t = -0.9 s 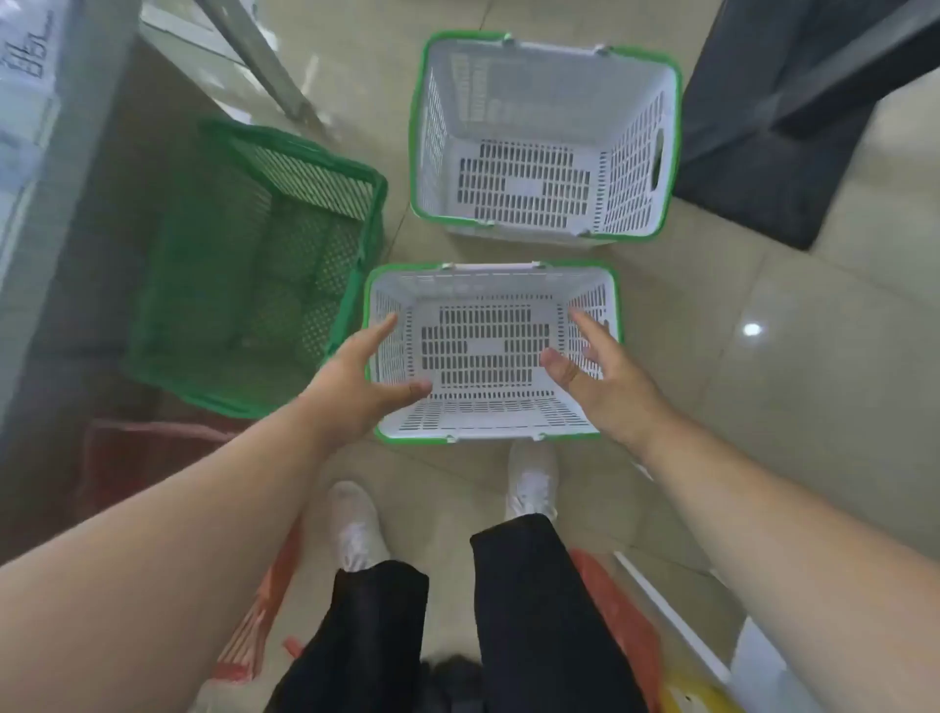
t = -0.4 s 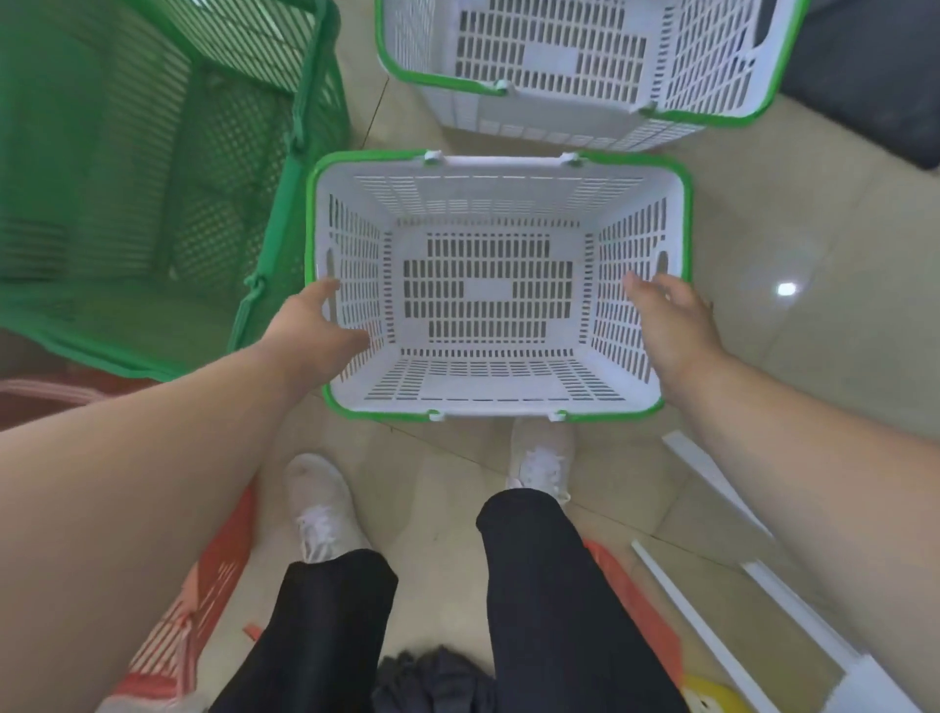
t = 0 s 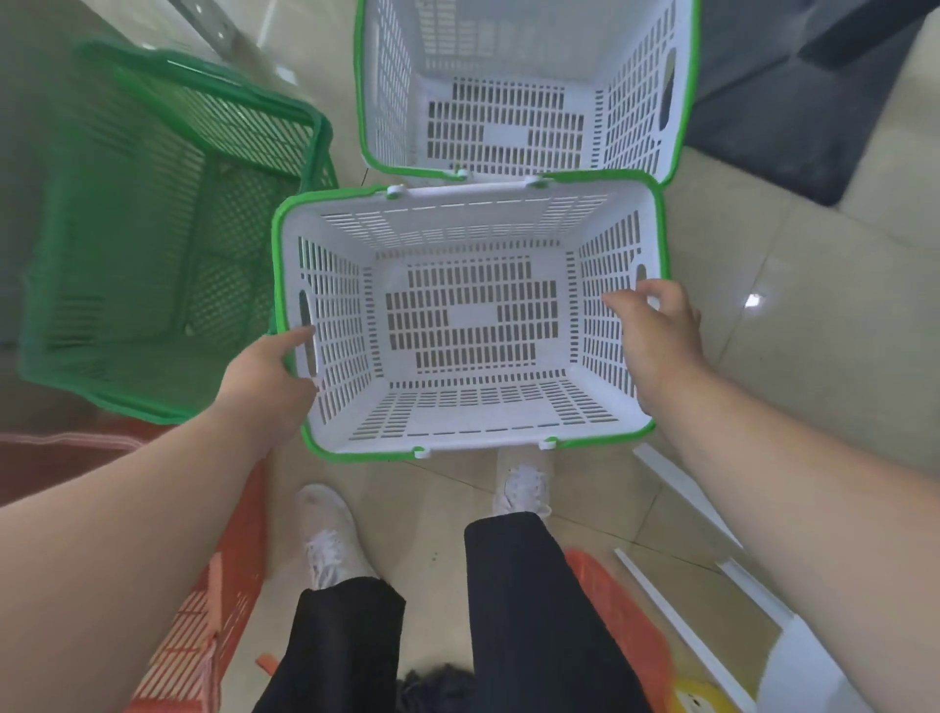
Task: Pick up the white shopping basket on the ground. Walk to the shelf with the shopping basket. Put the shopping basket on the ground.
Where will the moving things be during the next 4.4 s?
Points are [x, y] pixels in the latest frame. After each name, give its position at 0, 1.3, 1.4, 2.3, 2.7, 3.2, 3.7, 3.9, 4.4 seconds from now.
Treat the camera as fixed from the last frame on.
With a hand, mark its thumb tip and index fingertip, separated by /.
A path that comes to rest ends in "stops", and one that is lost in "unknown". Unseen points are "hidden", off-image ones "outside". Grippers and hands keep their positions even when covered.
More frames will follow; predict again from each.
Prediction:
white shopping basket with green handles: [470, 313] [525, 6] [520, 40] [537, 128] outside outside [8, 277] [125, 281] [265, 300]
left hand: [295, 385]/[307, 328] [306, 55]/outside [324, 93]/[341, 26] [335, 153]/[364, 94] [192, 111]/[210, 32] outside [26, 500]/[10, 468] [122, 473]/[105, 445] [232, 445]/[198, 412]
right hand: [615, 288]/[631, 283] [693, 14]/outside [674, 52]/[716, 18] [702, 151]/[716, 104] outside outside [125, 17]/[58, 0] [207, 64]/[155, 52] [365, 150]/[333, 134]

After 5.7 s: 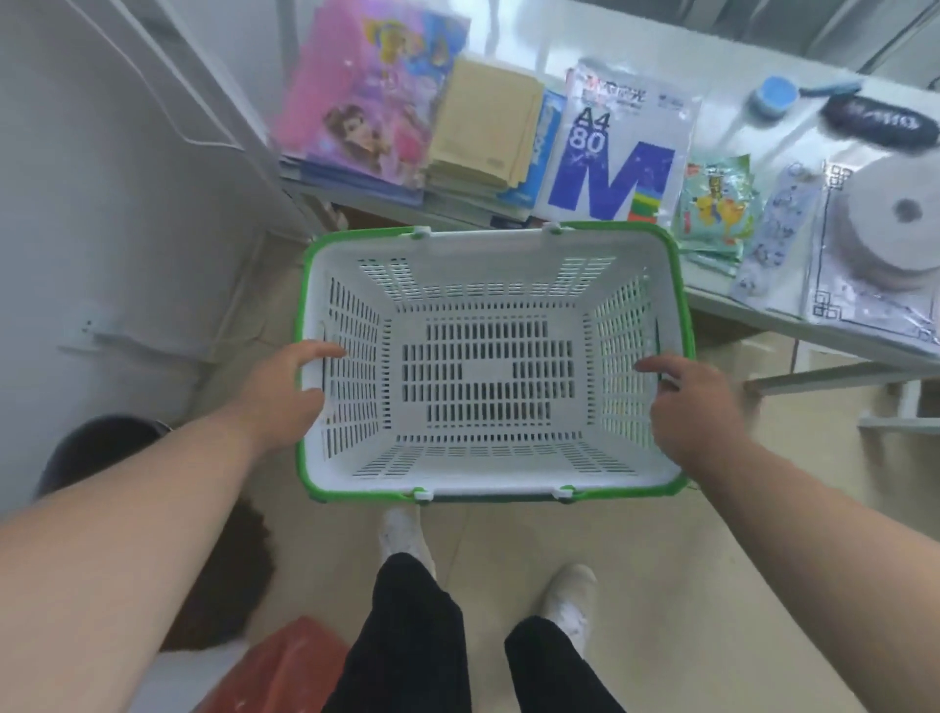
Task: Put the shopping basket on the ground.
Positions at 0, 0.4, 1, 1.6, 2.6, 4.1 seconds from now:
white shopping basket with green handles: [492, 363] [406, 340] [404, 331] [409, 368] [306, 353] [237, 324]
left hand: [309, 394]/[344, 352] [251, 368]/[286, 328] [262, 355]/[286, 318] [286, 395]/[303, 368] [209, 441]/[223, 406] [200, 432]/[195, 410]
right hand: [669, 387]/[633, 369] [557, 347]/[532, 345] [536, 353]/[512, 346] [529, 384]/[513, 373] [416, 303]/[393, 291] [291, 233]/[274, 243]

